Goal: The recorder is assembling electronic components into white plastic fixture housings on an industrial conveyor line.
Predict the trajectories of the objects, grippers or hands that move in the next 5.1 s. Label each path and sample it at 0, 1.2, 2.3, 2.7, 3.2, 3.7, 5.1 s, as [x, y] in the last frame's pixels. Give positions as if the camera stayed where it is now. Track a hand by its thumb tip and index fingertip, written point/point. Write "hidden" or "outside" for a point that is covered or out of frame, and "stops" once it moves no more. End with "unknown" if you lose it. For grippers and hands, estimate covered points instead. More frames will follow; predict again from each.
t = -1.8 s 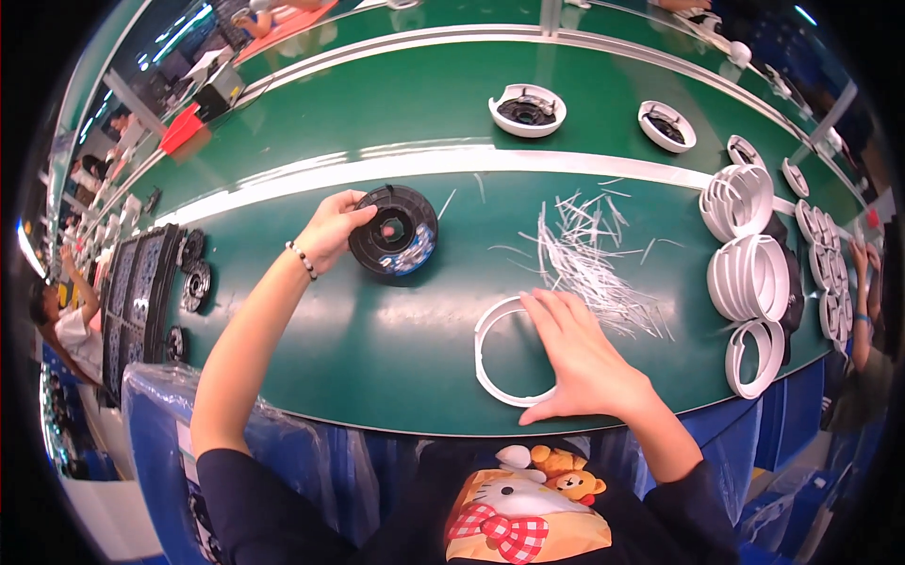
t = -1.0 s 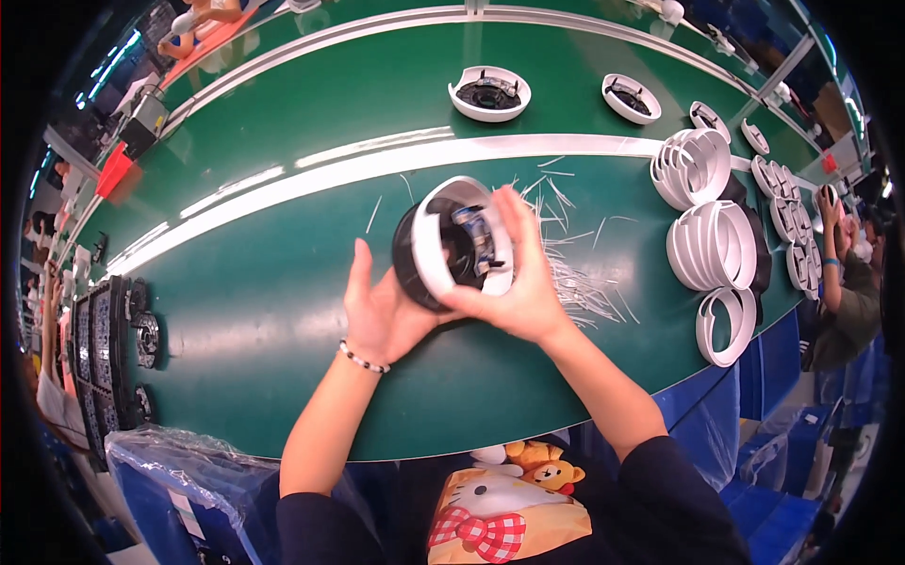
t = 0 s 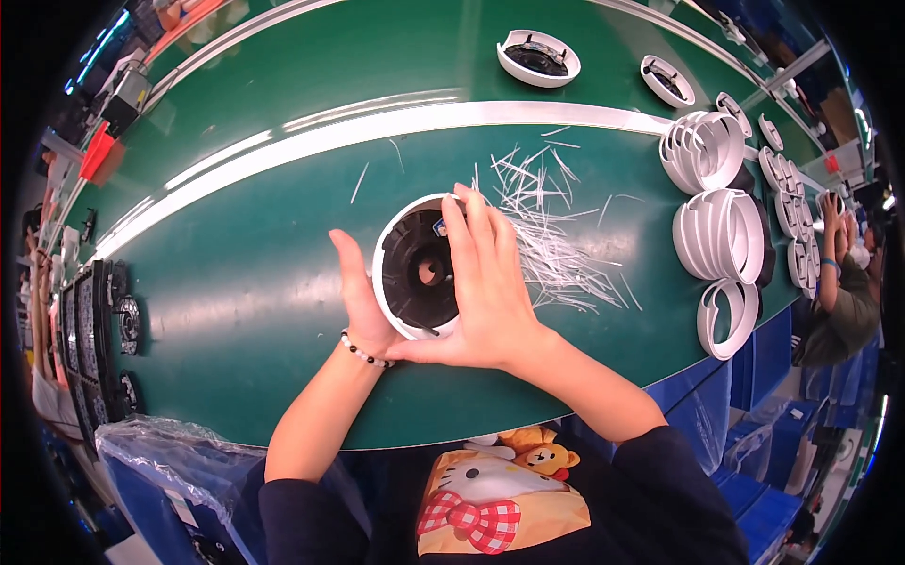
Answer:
white plastic ring housing: [428, 268] [401, 269] [350, 55] [568, 55] stops
black disc with circuit board: [426, 270] [402, 271] [347, 55] [567, 53] stops
white plastic ring housing: [730, 316] [730, 316] [721, 310] [729, 309] [766, 279] [436, 349] [418, 240]
black disc with circuit board: [129, 323] [129, 323] [129, 323] [129, 323] [160, 327] [222, 308] [396, 273]
left hand: [323, 231]/[439, 215] [286, 238]/[402, 206] [298, 72]/[325, 67] [193, 159]/[177, 152] [169, 304]/[155, 299] [209, 297]/[196, 289] [351, 236]/[412, 205]
right hand: [401, 348]/[451, 199] [413, 361]/[408, 183] [718, 307]/[749, 281] [712, 316]/[711, 313] [744, 363]/[743, 344] [430, 422]/[407, 361] [420, 326]/[469, 179]

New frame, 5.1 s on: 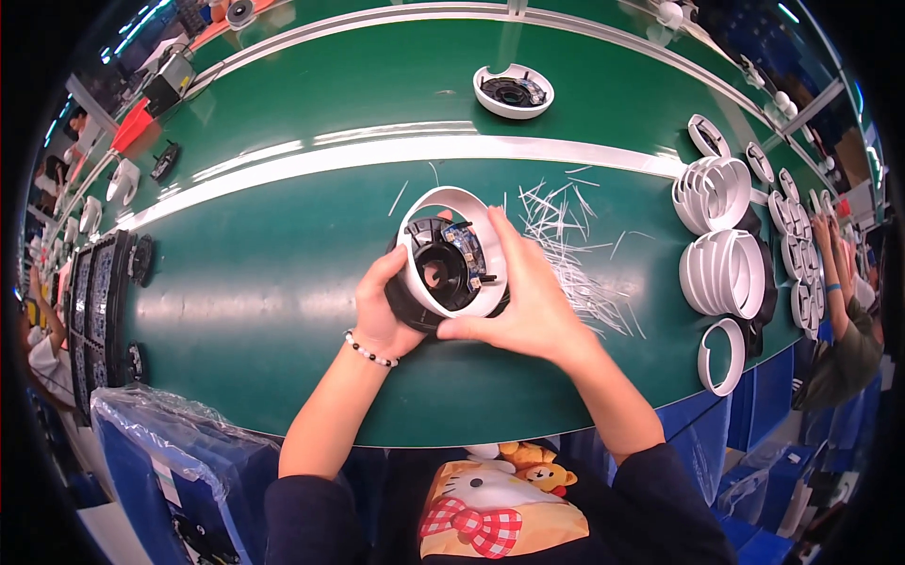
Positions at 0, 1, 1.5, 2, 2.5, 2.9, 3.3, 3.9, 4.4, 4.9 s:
white plastic ring housing: [454, 251] [430, 276] [414, 261] [458, 177] [415, 93] stops
black disc with circuit board: [436, 274] [429, 276] [418, 265] [458, 184] [414, 93] stops
white plastic ring housing: [721, 356] [721, 356] [721, 356] [721, 356] [720, 352] [743, 365] [616, 291] [463, 354] [461, 355] [517, 213]
black disc with circuit board: [137, 363] [137, 363] [137, 363] [137, 363] [137, 363] [145, 342] [155, 319] [246, 282] [311, 276] [496, 220]
left hand: [396, 239]/[450, 221] [369, 228]/[438, 214] [353, 248]/[420, 214] [395, 150]/[431, 143] [359, 70]/[330, 84] [134, 295]/[129, 287] [170, 305]/[166, 314] [243, 266]/[230, 235] [290, 250]/[299, 244] [445, 194]/[462, 178]
right hand: [446, 329]/[503, 203] [441, 345]/[466, 194] [409, 323]/[452, 183] [503, 343]/[598, 249] [705, 359]/[708, 352] [730, 379]/[732, 381] [624, 358]/[619, 345] [455, 409]/[466, 301] [496, 394]/[430, 322] [470, 256]/[555, 173]

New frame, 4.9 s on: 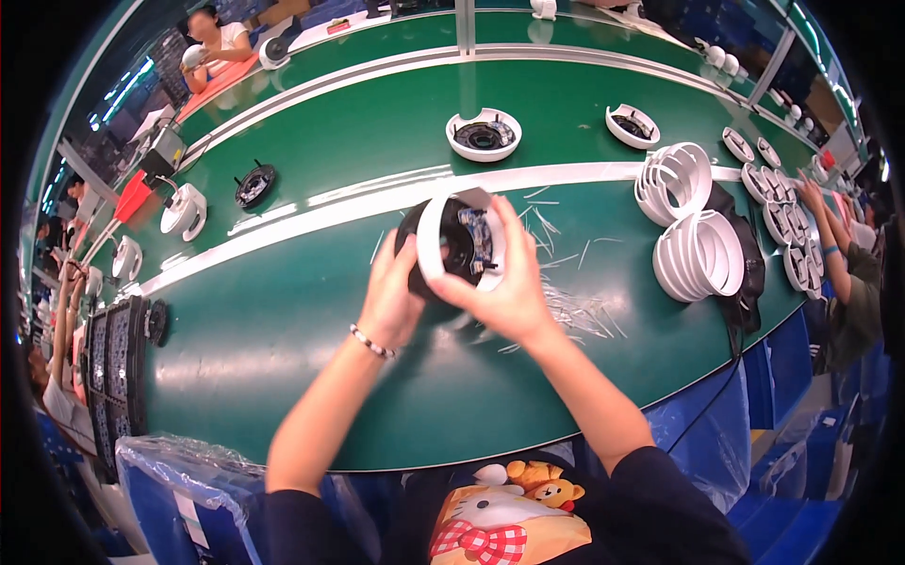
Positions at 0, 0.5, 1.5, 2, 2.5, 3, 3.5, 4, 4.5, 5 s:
white plastic ring housing: [462, 240] [422, 281] [424, 302] [425, 259] [472, 126] [482, 125] stops
black disc with circuit board: [441, 249] [408, 289] [424, 304] [425, 264] [475, 124] stops
white plastic ring housing: [718, 253] [718, 253] [718, 253] [718, 253] [720, 250] [726, 251] [441, 383] [457, 257] [401, 294] [396, 308]
black disc with circuit board: [256, 185] [256, 185] [256, 185] [256, 185] [256, 185] [361, 146] [373, 193] [356, 236] [383, 302] [382, 311]
left hand: [410, 235]/[426, 218] [374, 251]/[429, 251] [382, 275]/[438, 270] [396, 242]/[430, 233] [399, 116]/[406, 129] [349, 153]/[331, 137] [347, 200]/[346, 194] [363, 263]/[345, 244] [349, 268]/[395, 255] [320, 274]/[402, 264]
right hand: [438, 286]/[504, 198] [422, 349]/[460, 225] [423, 360]/[429, 242] [422, 345]/[447, 226] [704, 278]/[717, 264] [701, 289]/[709, 278] [471, 431]/[447, 398] [432, 312]/[487, 200] [390, 353]/[431, 234] [402, 365]/[404, 248]

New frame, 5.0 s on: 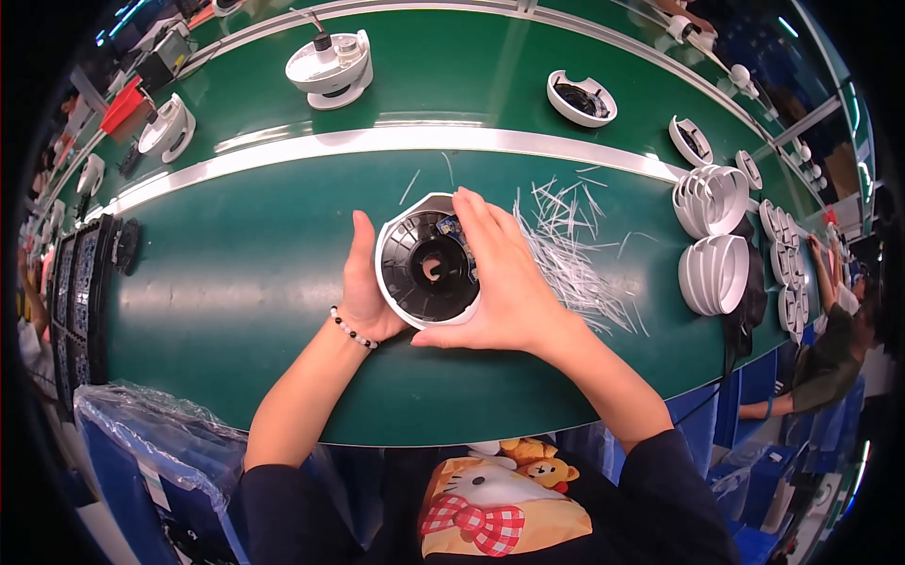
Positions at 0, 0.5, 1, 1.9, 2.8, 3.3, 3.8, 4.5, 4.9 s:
white plastic ring housing: [428, 263] [507, 183] [484, 93] [573, 105] stops
black disc with circuit board: [430, 267] [500, 188] [480, 92] [573, 104] stops
white plastic ring housing: [727, 274] [727, 274] [730, 278] [718, 269] [481, 348] [554, 214] [519, 244] [508, 270] [526, 226]
black disc with circuit board: [126, 246] [126, 246] [126, 246] [129, 247] [340, 229] [521, 211] [508, 245] [508, 272] [525, 232]
left hand: [350, 208]/[449, 214] [469, 141]/[505, 149] [451, 58]/[455, 68] [152, 248]/[146, 240] [338, 211]/[341, 185] [461, 203]/[455, 183] [421, 197]/[480, 195] [392, 202]/[487, 219] [439, 200]/[478, 194]
right hand: [431, 330]/[463, 197] [493, 270]/[577, 172] [717, 313]/[725, 297] [702, 326]/[714, 320] [476, 403]/[460, 300] [476, 265]/[560, 179] [455, 311]/[544, 188] [472, 339]/[500, 201] [462, 299]/[538, 204]

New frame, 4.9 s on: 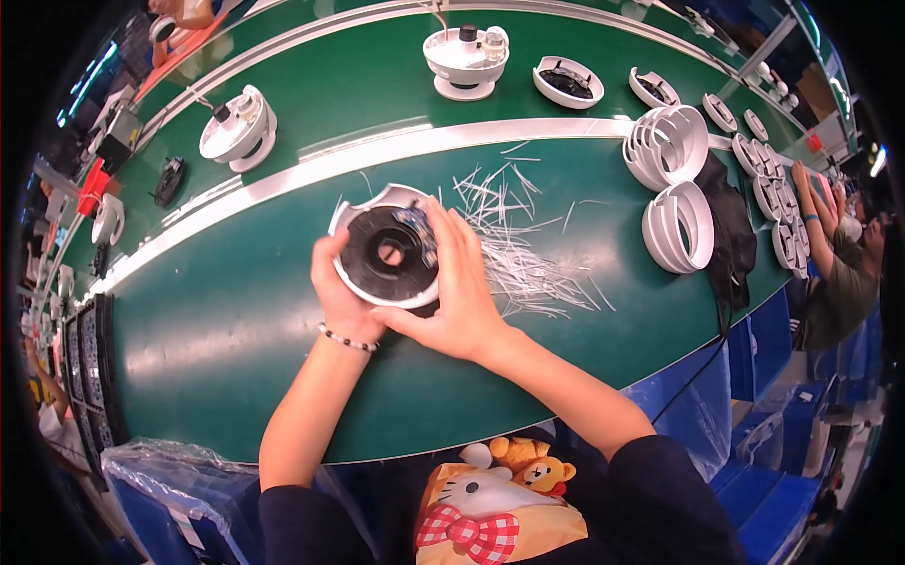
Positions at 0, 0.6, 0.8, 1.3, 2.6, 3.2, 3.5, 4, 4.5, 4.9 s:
white plastic ring housing: [386, 247] [336, 100] [339, 126] stops
black disc with circuit board: [389, 253] [336, 100] [338, 127] stops
black disc with circuit board: hidden hidden hidden outside [223, 562] [166, 312] [149, 320] stops
black disc with circuit board: hidden hidden hidden outside outside [179, 377] [163, 377] stops
left hand: [339, 228]/[383, 208] [337, 92]/[318, 104] [304, 78]/[292, 72] [184, 551]/[183, 553] outside [146, 318]/[156, 331] [136, 324]/[128, 343] outside outside unknown
right hand: [385, 318]/[437, 204] [510, 360]/[518, 312] [479, 379]/[468, 340] [415, 423]/[384, 400] [404, 436]/[378, 414] [396, 436]/[374, 410] [394, 441]/[369, 418] [380, 444]/[351, 425] [382, 434]/[355, 416] [384, 451]/[357, 429]

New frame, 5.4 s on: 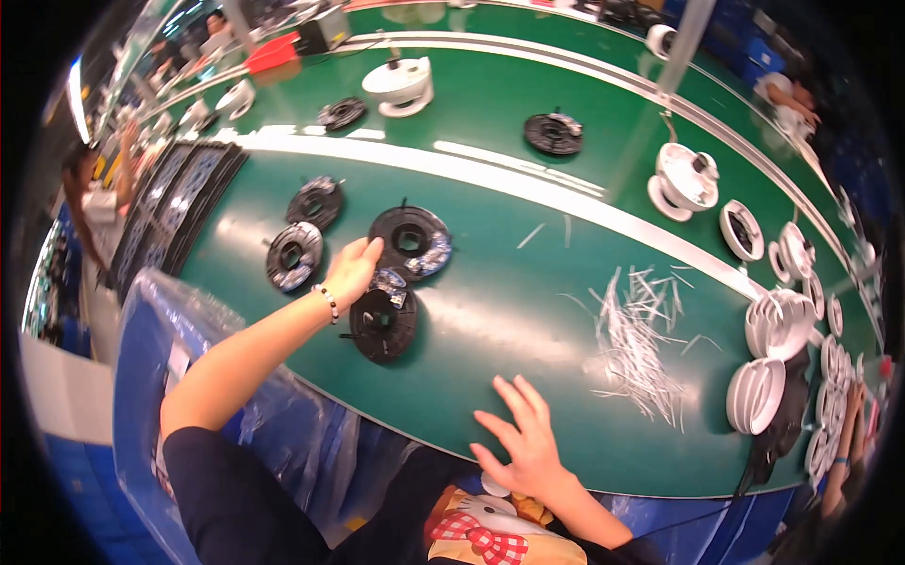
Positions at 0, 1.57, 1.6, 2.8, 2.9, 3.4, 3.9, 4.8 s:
black disc with circuit board: [410, 242] [403, 216] stops
black disc with circuit board: [383, 319] [386, 288] stops
black disc with circuit board: [242, 507] [242, 507] [242, 507] [242, 507] [242, 507] [242, 507] [253, 503] [178, 453]
black disc with circuit board: hidden hidden hidden hidden hidden [245, 543] [245, 543] [204, 517]
left hand: [377, 239]/[383, 250] [253, 209]/[246, 204] [257, 192]/[248, 186] [278, 174]/[279, 161] [249, 178]/[250, 167] [177, 486]/[178, 491] [238, 497]/[247, 519] [170, 453]/[180, 470]
right hand: [480, 445]/[484, 415] [485, 448]/[491, 415] [484, 447]/[491, 414] [464, 430]/[478, 404] [468, 429]/[482, 401] [522, 428]/[520, 404] [528, 418]/[520, 397] [516, 439]/[516, 417]

